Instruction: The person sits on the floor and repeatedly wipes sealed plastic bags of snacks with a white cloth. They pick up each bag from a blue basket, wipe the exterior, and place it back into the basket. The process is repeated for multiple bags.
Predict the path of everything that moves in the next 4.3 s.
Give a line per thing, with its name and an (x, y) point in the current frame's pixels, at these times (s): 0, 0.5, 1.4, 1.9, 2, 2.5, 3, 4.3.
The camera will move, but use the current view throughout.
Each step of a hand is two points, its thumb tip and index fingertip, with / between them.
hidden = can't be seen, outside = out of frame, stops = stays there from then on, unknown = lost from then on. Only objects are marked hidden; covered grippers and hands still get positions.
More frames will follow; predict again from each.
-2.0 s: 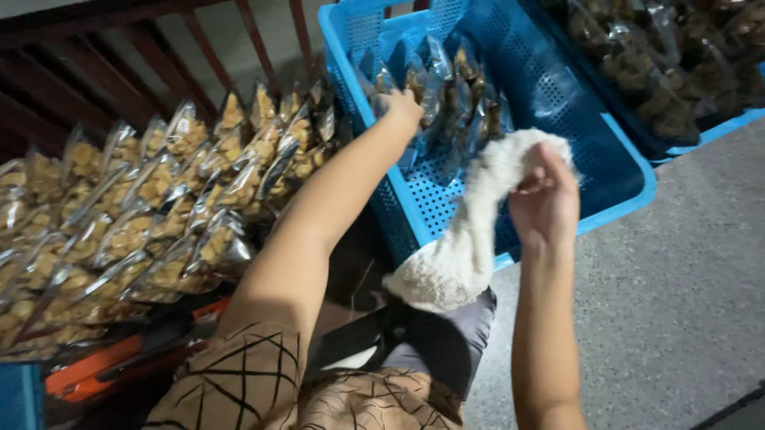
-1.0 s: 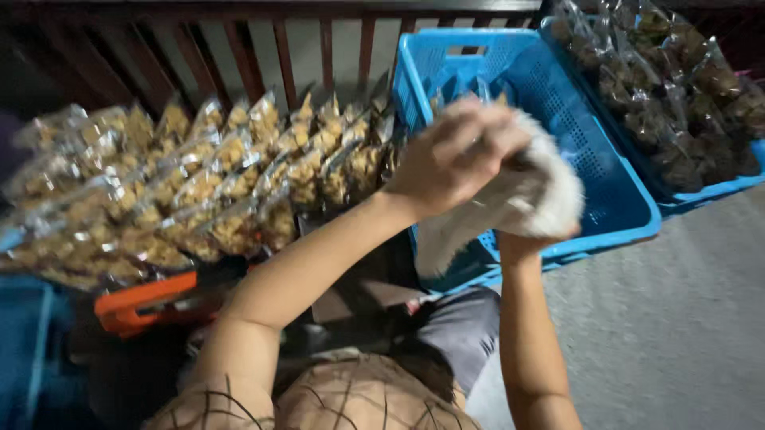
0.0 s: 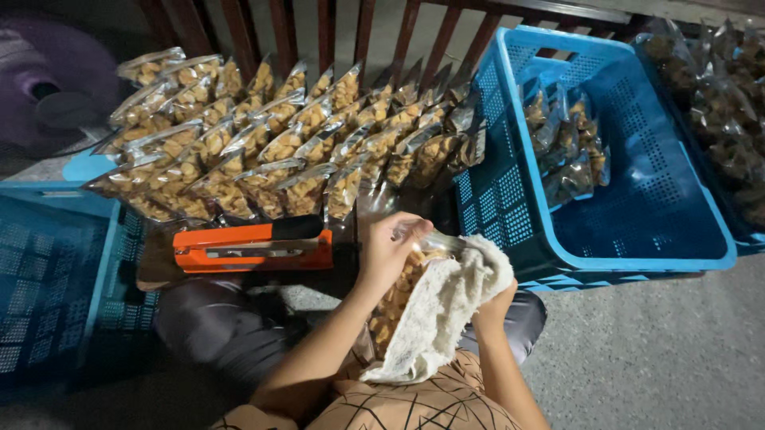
white cloth: (445, 305) (438, 289) (471, 288) (452, 269) (453, 266) (459, 276) (432, 261) (421, 255)
clear bag of yellow snacks: (398, 293) (396, 306) (421, 292) (399, 295) (397, 292) (421, 256) (415, 231) (400, 200)
left hand: (430, 222)/(427, 224) (430, 236)/(425, 223) (438, 235)/(444, 224) (442, 231)/(454, 229) (435, 224)/(445, 224) (415, 168)/(410, 166) (421, 212)/(404, 189) (385, 197)/(388, 182)
right hand: (474, 259)/(482, 244) (437, 260)/(448, 230) (487, 245)/(493, 226) (458, 255)/(452, 225) (458, 260)/(455, 227) (456, 246)/(435, 232) (420, 266)/(425, 231) (399, 279)/(397, 252)

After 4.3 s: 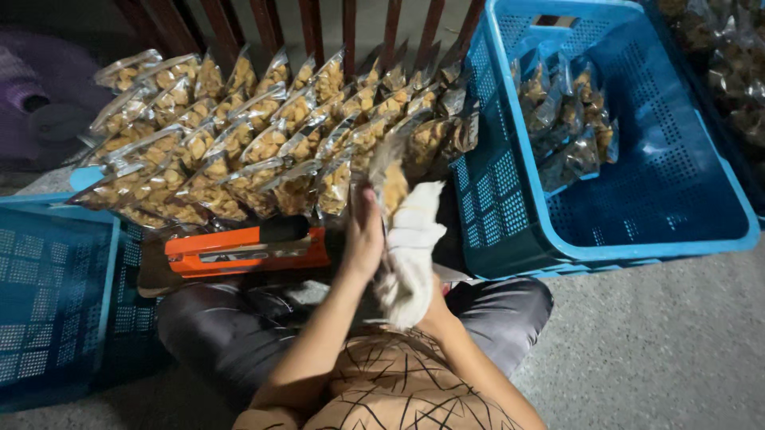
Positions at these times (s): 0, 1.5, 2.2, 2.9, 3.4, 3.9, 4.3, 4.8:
white cloth: (412, 253) (381, 227) (688, 219) (672, 205) (631, 230) (508, 262) (475, 254) (474, 248)
clear bag of yellow snacks: (390, 197) (377, 170) (386, 171) stops
clear bag of yellow snacks: (570, 161) (570, 161) (570, 161) (638, 148) (521, 246) (431, 292) (424, 300) (431, 310)
left hand: (373, 195)/(378, 178) (362, 199)/(348, 174) (596, 153)/(602, 149) (653, 132)/(657, 126) (545, 138)/(551, 130) (453, 214)/(446, 219) (445, 224)/(446, 218) (447, 217)/(458, 219)
right hand: (391, 279)/(388, 251) (386, 192)/(376, 192) (638, 183)/(623, 175) (727, 141)/(727, 139) (624, 191)/(623, 166) (505, 249)/(512, 226) (467, 261)/(472, 228) (470, 242)/(458, 224)

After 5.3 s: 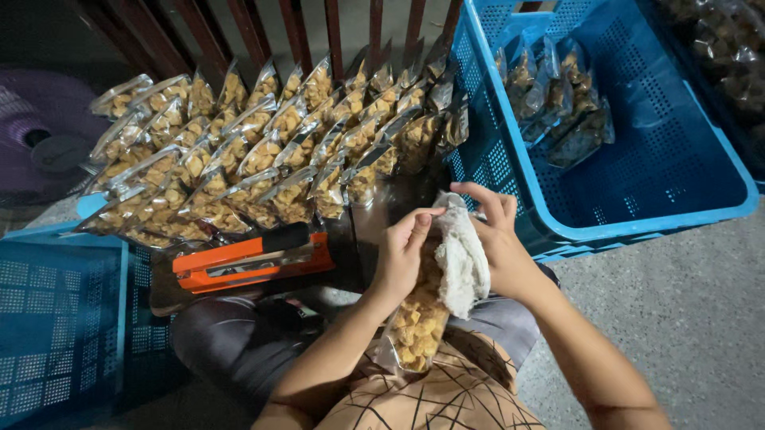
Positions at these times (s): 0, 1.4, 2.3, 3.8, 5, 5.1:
white cloth: (461, 257) (470, 260) (458, 205) (410, 277) (624, 156) (595, 159)
clear bag of yellow snacks: (418, 311) (422, 237) (415, 184) (425, 198) (400, 171) (398, 169)
left hand: (426, 215)/(441, 215) (364, 165)/(384, 164) (429, 230)/(408, 181) (423, 198)/(411, 188) (601, 85)/(602, 84) (594, 98)/(596, 96)
right hand: (452, 254)/(446, 223) (461, 251)/(432, 243) (422, 227)/(446, 192) (411, 250)/(407, 249) (649, 104)/(661, 104) (615, 135)/(620, 132)

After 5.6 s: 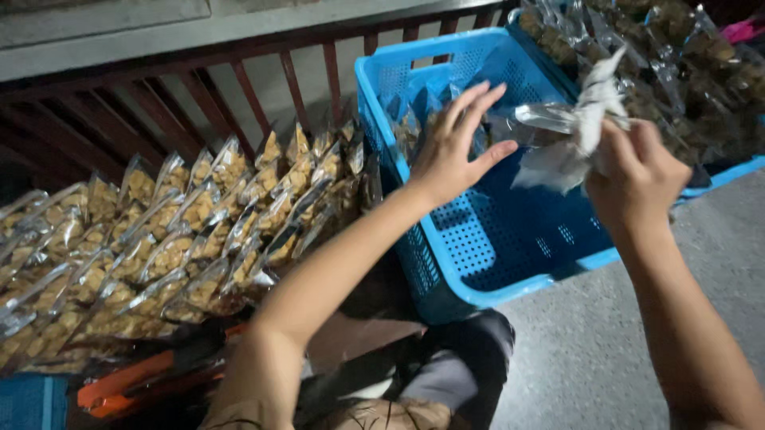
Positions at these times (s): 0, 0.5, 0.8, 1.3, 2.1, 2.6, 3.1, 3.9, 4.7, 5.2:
white cloth: (580, 134) (434, 298) (417, 351) (384, 349) (359, 378) (373, 357) (341, 386) (394, 360) (341, 314) (345, 319)
clear bag of yellow snacks: (532, 125) (342, 367) (335, 389) (325, 414) outside (321, 410) outside (341, 333) (293, 294) (283, 286)
left hand: (511, 144)/(502, 92) (330, 295)/(341, 289) (313, 315)/(318, 318) (329, 333)/(327, 323) (329, 353)/(340, 329) (319, 333)/(335, 318) (307, 345)/(322, 330) (284, 256)/(291, 247) (302, 344)/(318, 297) (277, 323)/(308, 306)
right hand: (602, 156)/(597, 130) (435, 301)/(437, 281) (391, 330)/(393, 312) (364, 384)/(379, 325) (350, 373)/(345, 338) (384, 340)/(376, 318) (341, 362)/(323, 334) (379, 330)/(354, 326) (309, 347)/(320, 303) (312, 358)/(329, 312)

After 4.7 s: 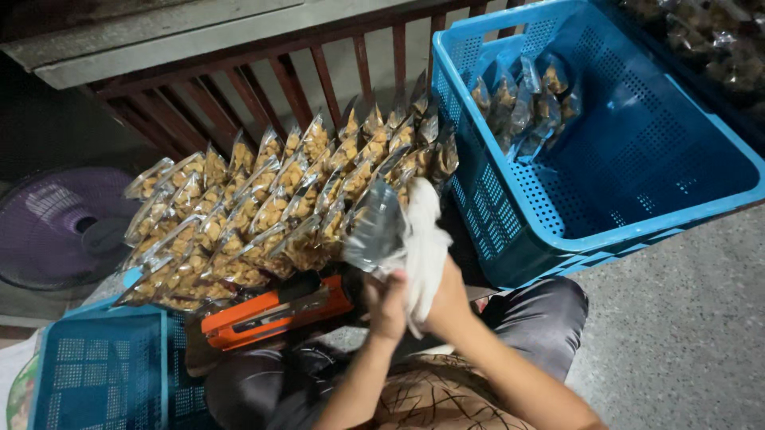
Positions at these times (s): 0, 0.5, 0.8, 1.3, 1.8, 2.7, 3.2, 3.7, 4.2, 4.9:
white cloth: (424, 251) (427, 257) (445, 313) (447, 271) (435, 291) (622, 211) (595, 204) (543, 249) (479, 307) (437, 295)
clear bag of yellow snacks: (380, 233) (370, 227) (374, 242) (414, 269) (434, 216) hidden hidden hidden (414, 202) (414, 202)
clear bag of yellow snacks: (535, 135) (535, 135) (535, 135) (535, 135) (535, 135) (535, 135) (533, 128) (475, 229) (412, 341) (410, 357)
left hand: (393, 271)/(400, 240) (367, 257)/(390, 249) (330, 233)/(344, 232) (412, 295)/(411, 246) (444, 223)/(432, 196) (541, 108)/(537, 95) (559, 101)/(551, 102) (540, 251)/(486, 173) (411, 258)/(411, 262) (407, 273)/(410, 267)
right hand: (397, 278)/(404, 242) (397, 291)/(412, 251) (432, 288)/(419, 273) (421, 290)/(419, 262) (434, 257)/(421, 253) (638, 185)/(642, 159) (622, 148)/(644, 125) (525, 257)/(524, 224) (474, 285)/(472, 259) (425, 293)/(415, 262)

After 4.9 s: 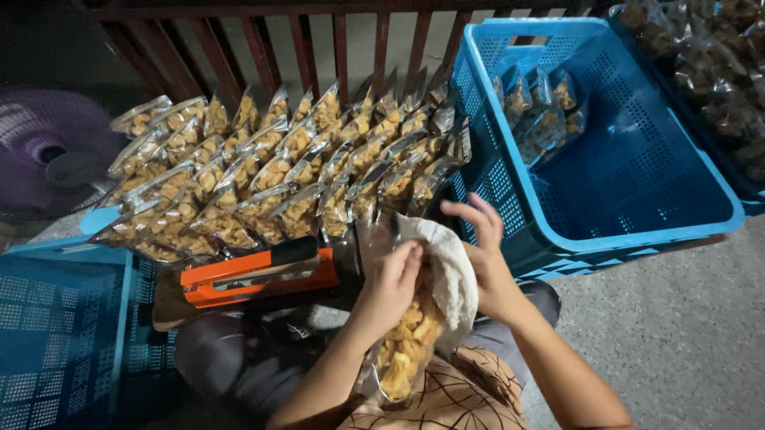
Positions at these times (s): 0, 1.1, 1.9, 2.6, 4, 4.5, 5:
white cloth: (448, 275) (462, 252) (477, 296) (464, 254) (437, 287) (436, 283) (447, 226)
clear bag of yellow snacks: (406, 334) (392, 297) (431, 266) (450, 218) (410, 226) (440, 213) (451, 185)
left hand: (422, 250)/(422, 246) (409, 240)/(415, 229) (398, 177)/(405, 183) (432, 255)/(453, 218) (399, 224)/(395, 205) (451, 208)/(440, 187) (449, 208)/(454, 174)
right hand: (437, 271)/(431, 240) (454, 247)/(464, 205) (430, 289)/(433, 262) (449, 236)/(459, 200) (422, 293)/(428, 264) (436, 269)/(440, 259) (429, 227)/(426, 214)

